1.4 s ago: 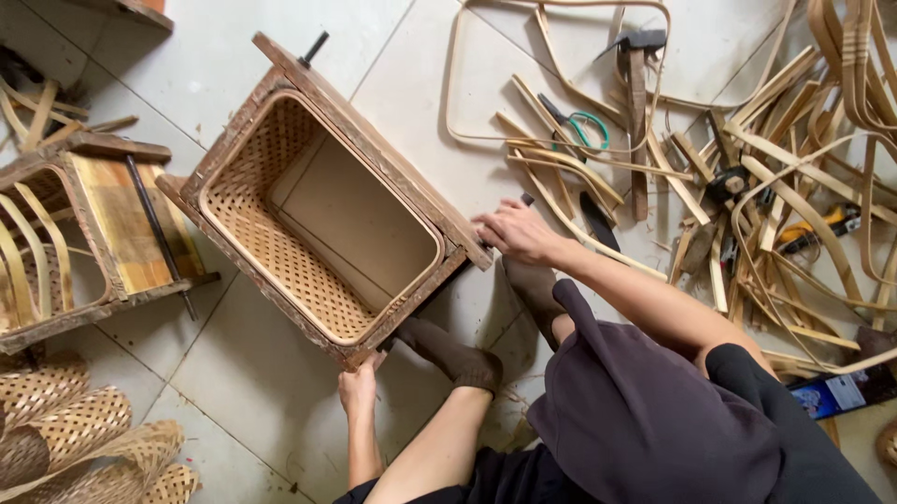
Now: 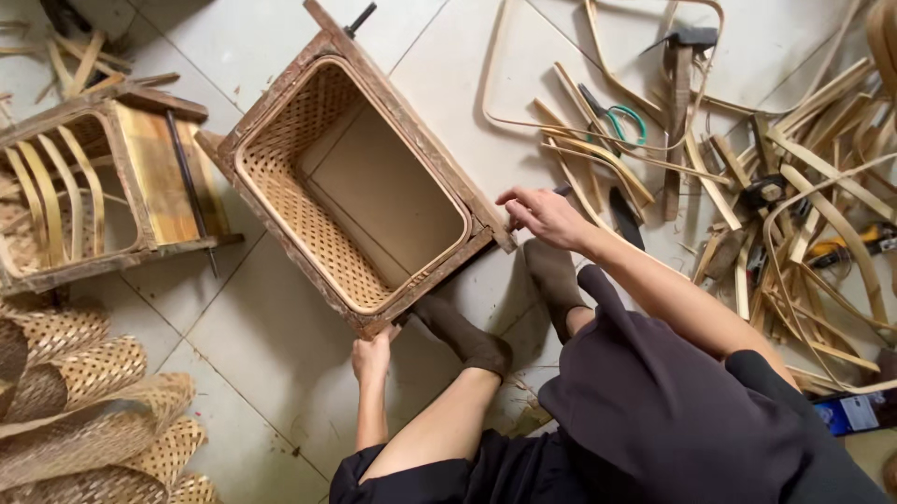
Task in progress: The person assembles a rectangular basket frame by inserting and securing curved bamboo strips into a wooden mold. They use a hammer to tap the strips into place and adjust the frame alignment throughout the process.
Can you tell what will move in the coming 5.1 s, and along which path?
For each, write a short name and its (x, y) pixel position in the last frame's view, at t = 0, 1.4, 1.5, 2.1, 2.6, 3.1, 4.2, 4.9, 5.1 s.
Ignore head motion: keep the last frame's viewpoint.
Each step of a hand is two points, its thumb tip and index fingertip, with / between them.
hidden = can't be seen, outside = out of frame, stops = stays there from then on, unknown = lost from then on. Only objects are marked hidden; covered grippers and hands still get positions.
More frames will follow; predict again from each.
wooden mold with woven basket: (356, 185) (379, 206) (393, 221) (420, 253) (427, 289) (421, 273) (452, 277) (448, 287) (443, 292)
black metal socket wrench: (541, 207) (519, 226) (536, 248) (441, 78) (431, 99) (414, 117) hidden hidden hidden
left hand: (392, 324)/(386, 332) (404, 317)/(399, 314) (397, 315)/(390, 310) (270, 228)/(268, 241) (285, 244)/(295, 248) (284, 233)/(291, 243) (306, 237)/(313, 260) (302, 246)/(311, 260) (302, 246)/(304, 271)
right hand: (510, 212)/(504, 204) (515, 248)/(513, 228) (532, 266)/(523, 245) (432, 85)/(440, 78) (429, 110)/(427, 104) (416, 122)/(421, 119) (409, 133)/(409, 120) (408, 141)/(418, 138) (406, 142)/(406, 136)

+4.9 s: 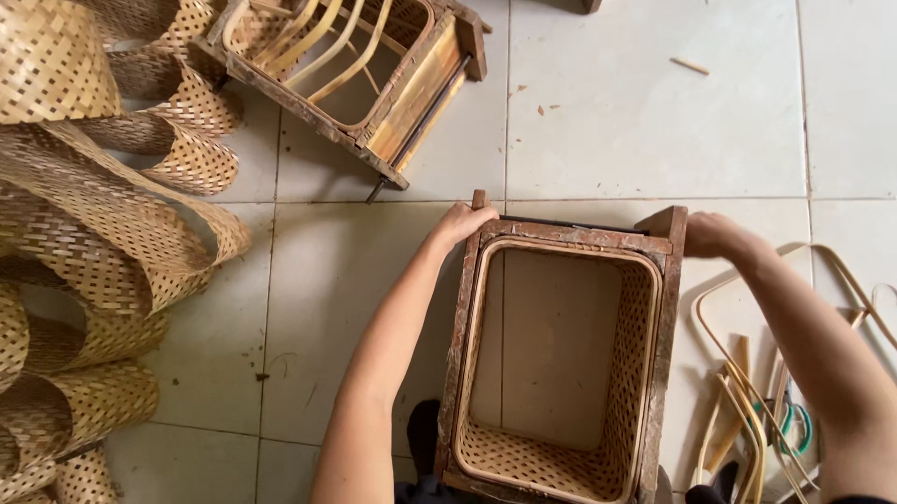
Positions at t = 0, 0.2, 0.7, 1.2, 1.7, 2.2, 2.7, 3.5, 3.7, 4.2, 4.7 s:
wooden mold with woven basket: (558, 364) (554, 365) (544, 359) (525, 345) (513, 332) (513, 324) (510, 318) (506, 318) (507, 319) stops
black metal socket wrench: hidden hidden hidden (656, 230) (715, 226) (719, 227) (718, 225) (717, 226) (708, 227) (697, 223) (664, 202)
left hand: (493, 215)/(480, 228) (493, 215)/(471, 230) (492, 211)/(478, 225) (485, 200)/(473, 214) (479, 186)/(469, 195) (489, 178)/(474, 180) (487, 171)/(477, 174) (486, 172)/(471, 176) (487, 174)/(473, 177) (490, 174)/(471, 174) (482, 175)/(471, 172)
right hand: (647, 239)/(651, 243) (644, 238)/(644, 231) (650, 244)/(651, 239) (647, 246)/(652, 236) (673, 247)/(684, 218) (693, 197)/(690, 178) (695, 197)/(686, 183) (699, 194)/(691, 183) (694, 199)/(682, 190) (669, 221)/(673, 203) (602, 173)/(593, 157)

